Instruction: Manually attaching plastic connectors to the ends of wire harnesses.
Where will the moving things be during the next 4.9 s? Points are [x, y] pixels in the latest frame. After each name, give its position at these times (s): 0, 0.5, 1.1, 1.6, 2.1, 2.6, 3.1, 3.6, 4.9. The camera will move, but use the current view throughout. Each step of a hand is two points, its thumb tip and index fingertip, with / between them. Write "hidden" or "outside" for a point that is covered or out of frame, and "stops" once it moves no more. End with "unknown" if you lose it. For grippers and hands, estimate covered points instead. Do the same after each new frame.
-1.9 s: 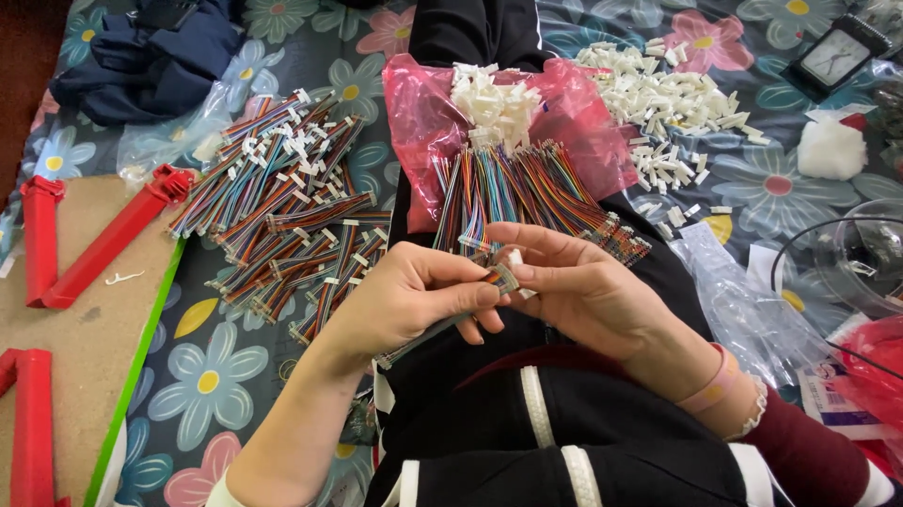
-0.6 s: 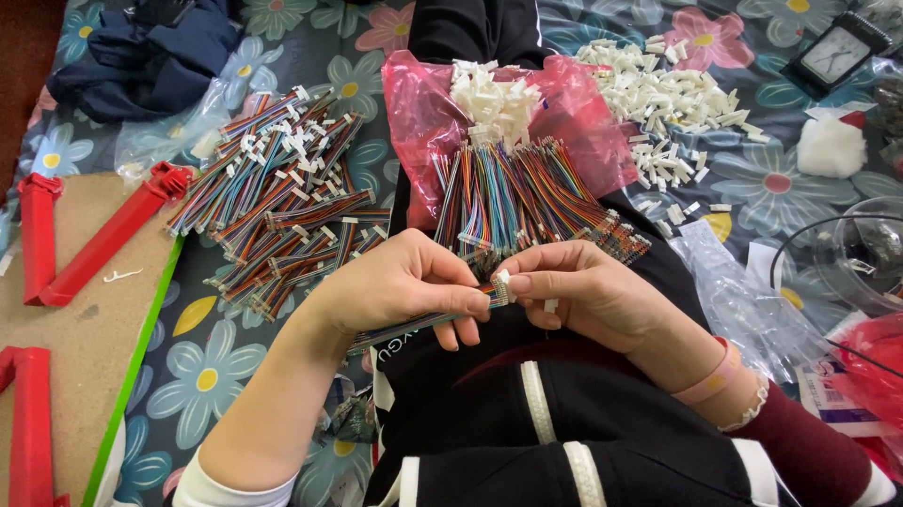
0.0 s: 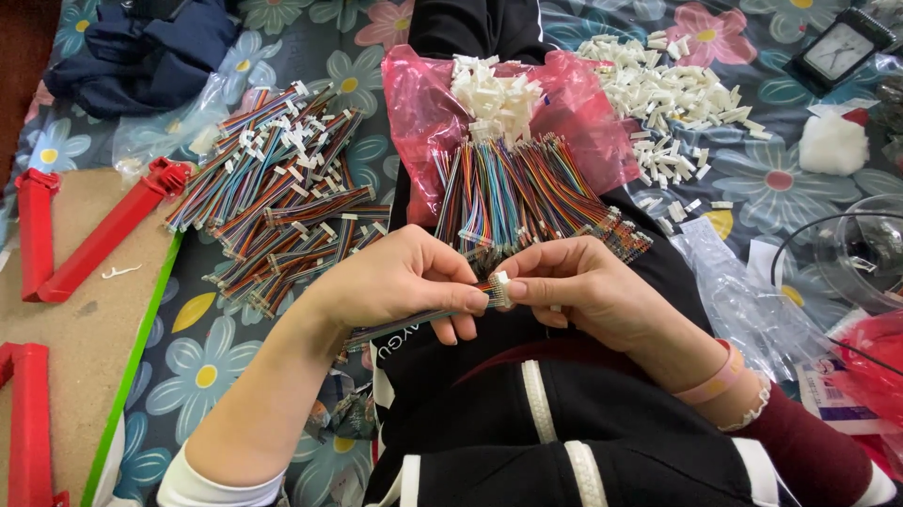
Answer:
multicolored ribbon wire harness: [420, 318] [420, 319] [419, 319] [440, 310] [461, 301] [465, 274] [467, 274] [344, 294] hidden
left hand: [484, 309]/[486, 316] [487, 309]/[491, 315] [482, 308]/[488, 316] [483, 304]/[489, 316] [478, 291]/[483, 319] [481, 284]/[476, 305] [500, 280]/[490, 309] [358, 259]/[348, 229] [532, 249]/[532, 269]
right hand: [508, 290]/[501, 282] [509, 289]/[506, 287] [505, 293]/[500, 287] [493, 292]/[493, 282] [500, 282]/[497, 279] [505, 270]/[501, 260] [503, 272]/[501, 267] [571, 249]/[595, 214] [505, 302]/[513, 295]

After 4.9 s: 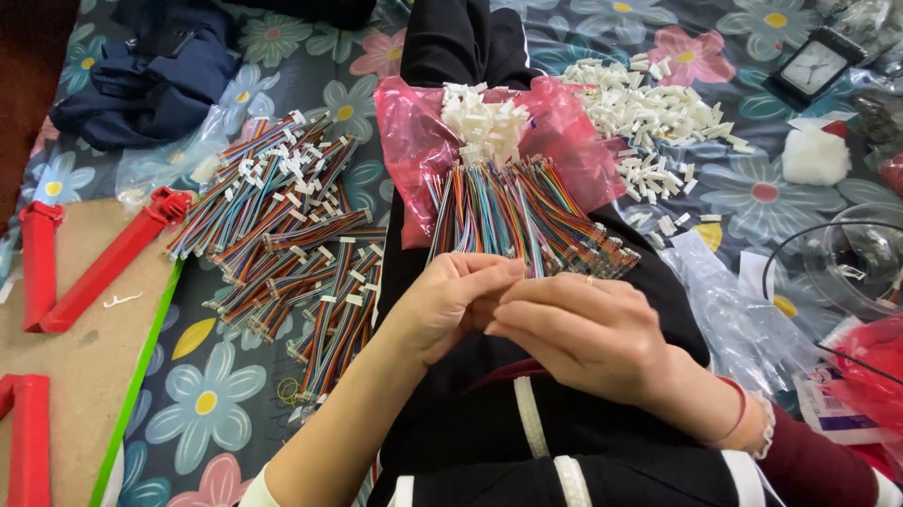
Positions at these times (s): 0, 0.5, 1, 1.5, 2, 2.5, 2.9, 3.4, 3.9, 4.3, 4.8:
multicolored ribbon wire harness: [531, 256] [502, 215] [462, 239] [451, 254] [460, 325] [464, 323] [470, 324] [470, 325] [469, 321] [454, 304] [443, 309]
left hand: [522, 269]/[522, 288] [514, 269]/[514, 272] [487, 237]/[501, 224] [420, 185]/[445, 174] [505, 286]/[507, 289] [514, 276]/[518, 281] [516, 273]/[510, 290] [519, 277]/[520, 284] [515, 275]/[515, 277] [482, 247]/[493, 247] [482, 259]/[485, 258]
right hand: [494, 322]/[501, 315] [530, 311]/[511, 322] [509, 320]/[505, 328] [498, 331]/[495, 339] [515, 229]/[485, 248] [497, 257]/[487, 243] [516, 215]/[489, 234] [507, 232]/[489, 244] [518, 224]/[488, 240] [533, 225]/[493, 203] [527, 260]/[496, 240]

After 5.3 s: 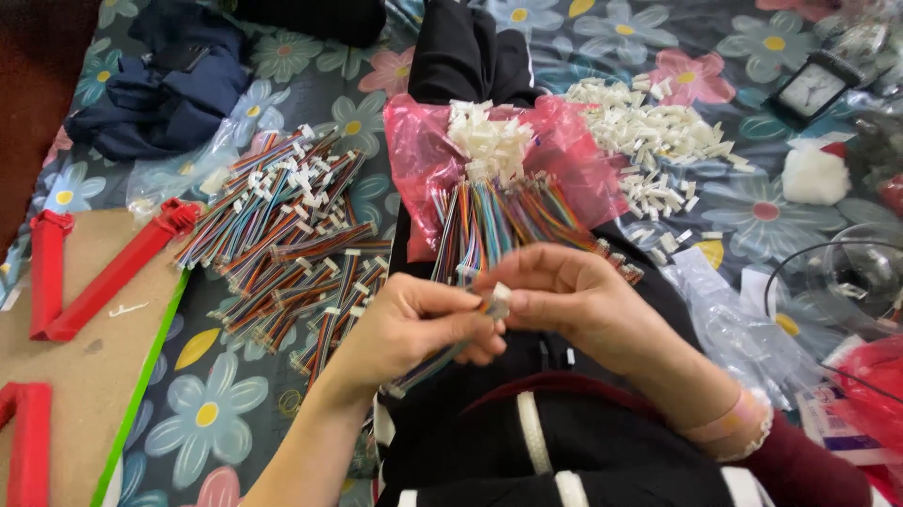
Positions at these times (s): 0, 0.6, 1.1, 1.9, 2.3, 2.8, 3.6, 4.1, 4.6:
multicolored ribbon wire harness: [444, 355] [455, 357] [433, 344] [426, 340] [422, 344] [425, 349] [480, 318] [480, 303] [471, 299]
small white plastic connector: [499, 294] [500, 313] [518, 301] [512, 303] [506, 300] [510, 306] [506, 314] [521, 296] [502, 294]
left hand: [495, 324]/[506, 327] [509, 349]/[519, 349] [499, 332]/[499, 338] [495, 334]/[495, 340] [492, 336]/[497, 339] [493, 331]/[496, 337] [484, 329]/[493, 349] [492, 312]/[483, 327] [491, 313]/[491, 333]
right hand: [509, 301]/[493, 279] [507, 325]/[488, 314] [526, 310]/[509, 301] [522, 311]/[503, 299] [516, 312]/[504, 297] [514, 313]/[508, 302] [508, 320]/[505, 314] [521, 298]/[519, 289] [506, 299]/[502, 293]

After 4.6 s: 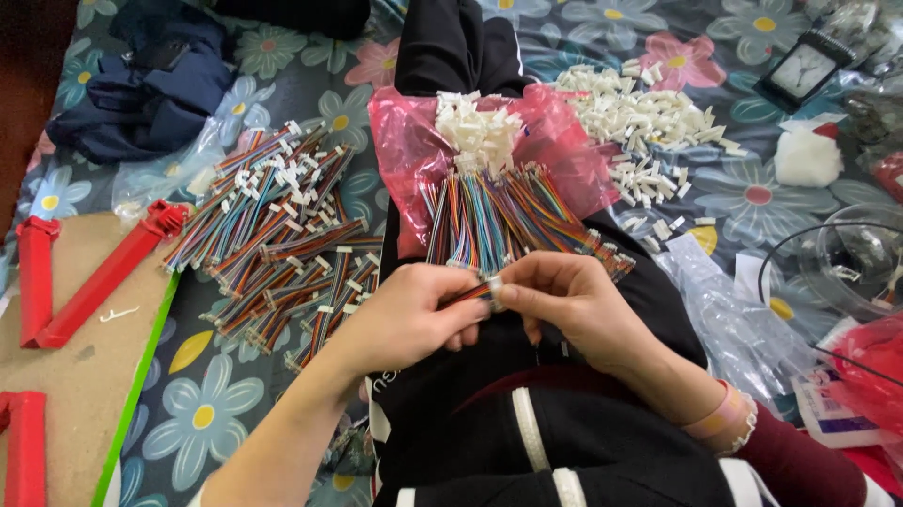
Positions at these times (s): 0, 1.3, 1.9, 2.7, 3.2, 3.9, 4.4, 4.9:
multicolored ribbon wire harness: hidden hidden hidden [581, 238] [531, 232] [492, 248] [449, 331] [454, 337]
handful of white plastic connectors: hidden [575, 68] [688, 256] [623, 290] [584, 310] [568, 325] [564, 314] [560, 300]
left hand: [484, 309]/[485, 329] [378, 273]/[389, 259] [590, 284]/[576, 257] [540, 284]/[544, 266] [553, 282]/[563, 272] [517, 243]/[527, 246] [500, 281]/[504, 299] [503, 302]/[514, 301]
right hand: [499, 294]/[495, 288] [564, 7]/[571, 28] [660, 206]/[638, 184] [564, 302]/[563, 319] [533, 318]/[532, 326] [517, 347]/[514, 356] [520, 242]/[498, 277] [521, 262]/[491, 270]

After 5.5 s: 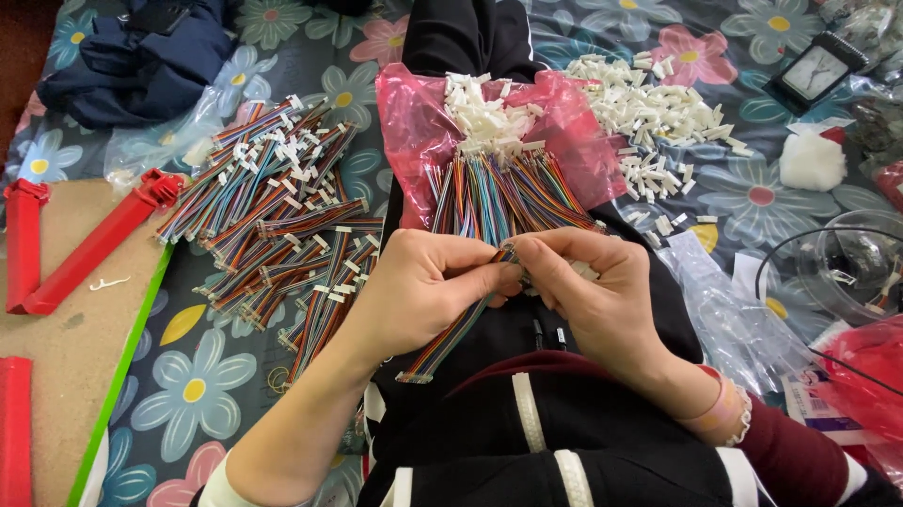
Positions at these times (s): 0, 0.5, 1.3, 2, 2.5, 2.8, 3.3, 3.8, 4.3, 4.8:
multicolored ribbon wire harness: [463, 317] [463, 319] [460, 321] [449, 332] [449, 336] [446, 334] [427, 333] [425, 327] stops
handful of white plastic connectors: [581, 272] [581, 267] [566, 282] [555, 294] [560, 300] [560, 299] [564, 301] [561, 301] [555, 295] [550, 280]
left hand: [517, 268]/[517, 285] [515, 268]/[512, 291] [521, 274]/[524, 278] [508, 303]/[513, 307] [507, 310]/[513, 315] [502, 308]/[508, 313] [493, 318]/[494, 326] [489, 313]/[493, 320] stops
right hand: [524, 242]/[512, 241] [528, 241]/[510, 239] [524, 234]/[508, 235] [523, 270]/[499, 259] [511, 273]/[506, 267] [516, 275]/[508, 268] [519, 291]/[510, 286] stops

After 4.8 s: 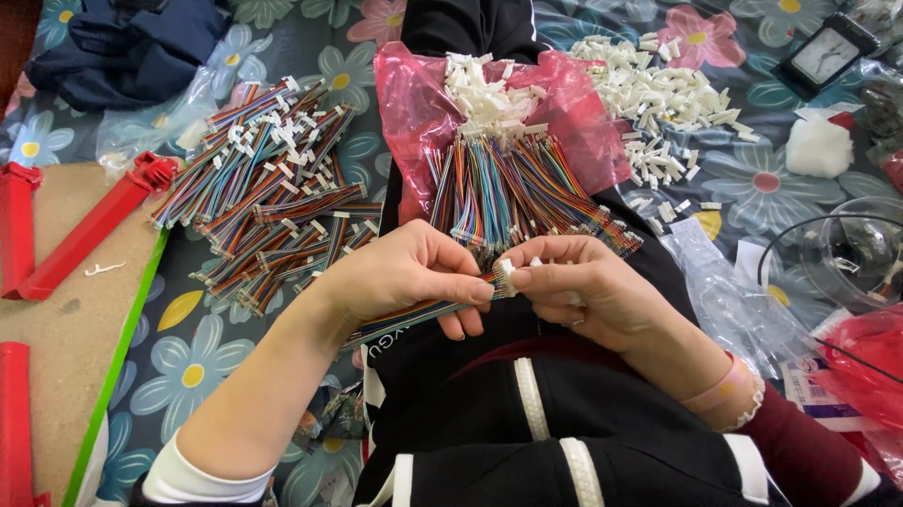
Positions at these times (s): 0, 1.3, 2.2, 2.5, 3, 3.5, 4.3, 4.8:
multicolored ribbon wire harness: [423, 313] [429, 311] [479, 288] [473, 273] [465, 266] [333, 328] hidden hidden
multicolored ribbon wire harness: hidden hidden hidden hidden hidden hidden [566, 190] [517, 216]
left hand: [491, 300]/[491, 306] [492, 301]/[492, 303] [483, 292]/[489, 318] [487, 284]/[483, 306] [477, 276]/[486, 297] [374, 259]/[377, 245] [489, 251]/[504, 251] [541, 217]/[554, 239]
right hand: [516, 283]/[508, 270] [506, 285]/[507, 275] [498, 284]/[497, 276] [503, 274]/[506, 266] [497, 268]/[496, 262] [599, 220]/[603, 210] [598, 208]/[601, 205] [552, 269]/[528, 283]

